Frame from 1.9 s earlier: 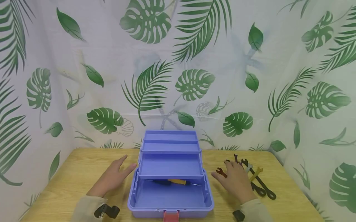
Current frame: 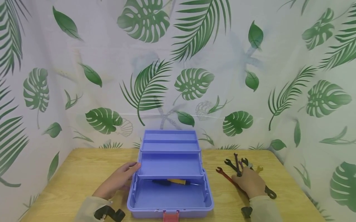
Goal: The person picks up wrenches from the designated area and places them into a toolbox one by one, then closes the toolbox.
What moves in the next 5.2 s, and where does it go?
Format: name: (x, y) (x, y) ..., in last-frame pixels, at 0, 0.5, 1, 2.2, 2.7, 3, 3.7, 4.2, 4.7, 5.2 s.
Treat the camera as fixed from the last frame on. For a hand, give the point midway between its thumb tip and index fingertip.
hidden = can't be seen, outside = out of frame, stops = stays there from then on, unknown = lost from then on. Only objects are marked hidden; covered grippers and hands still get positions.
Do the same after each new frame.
purple wrench: (238, 165) (237, 165) (238, 165) (238, 164) (241, 163) (242, 163) (238, 162) (234, 161) (229, 161) (224, 160)
right hand: (238, 171) (239, 170) (239, 170) (242, 172) (245, 168) (247, 167) (245, 162) (243, 162) (242, 161) (237, 161)

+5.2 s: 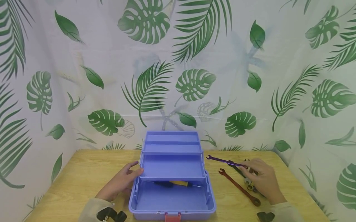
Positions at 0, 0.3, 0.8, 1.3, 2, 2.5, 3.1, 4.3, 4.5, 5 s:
purple wrench: (226, 162) (220, 164) (207, 168) (192, 172) (177, 173) (174, 174) stops
right hand: (240, 162) (234, 163) (221, 166) (208, 167) (195, 167) (190, 168) (190, 167) (222, 156) (224, 157) (228, 157)

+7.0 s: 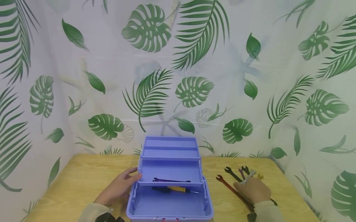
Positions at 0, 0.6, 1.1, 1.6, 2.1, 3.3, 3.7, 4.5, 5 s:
silver wrench: (249, 178) (249, 175) (248, 174) (252, 174) (256, 173) (232, 170) (228, 172) (226, 167) (220, 166)
right hand: (240, 179) (244, 177) (249, 178) (255, 178) (260, 175) (240, 168) (236, 169) (235, 166) (230, 165)

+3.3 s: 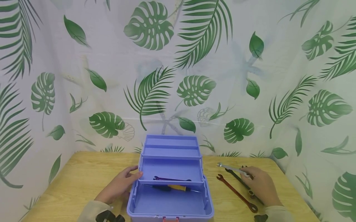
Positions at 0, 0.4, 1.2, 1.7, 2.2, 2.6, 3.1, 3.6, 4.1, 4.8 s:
silver wrench: (234, 170) (229, 171) (227, 167) (221, 165) (210, 169) (203, 173) (193, 173) (183, 174) (175, 174) (172, 175)
right hand: (240, 168) (237, 169) (236, 166) (231, 164) (221, 167) (213, 169) (203, 169) (196, 168) (189, 170) (188, 171)

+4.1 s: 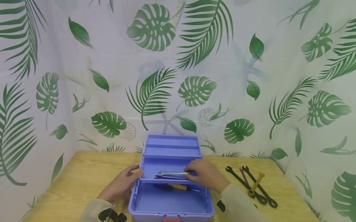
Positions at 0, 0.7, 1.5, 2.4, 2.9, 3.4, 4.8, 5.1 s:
right hand: (189, 169) (189, 170) (212, 165) (212, 168) (213, 169) (216, 169) (246, 181) (250, 185)

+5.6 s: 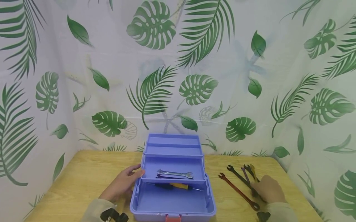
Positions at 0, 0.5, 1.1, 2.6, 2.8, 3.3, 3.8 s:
gold wrench: (254, 174) (252, 171) (249, 166) (227, 155) (223, 158) (211, 165) (205, 169)
right hand: (254, 182) (258, 173) (256, 167) (238, 158) (234, 159) (227, 165) (221, 166)

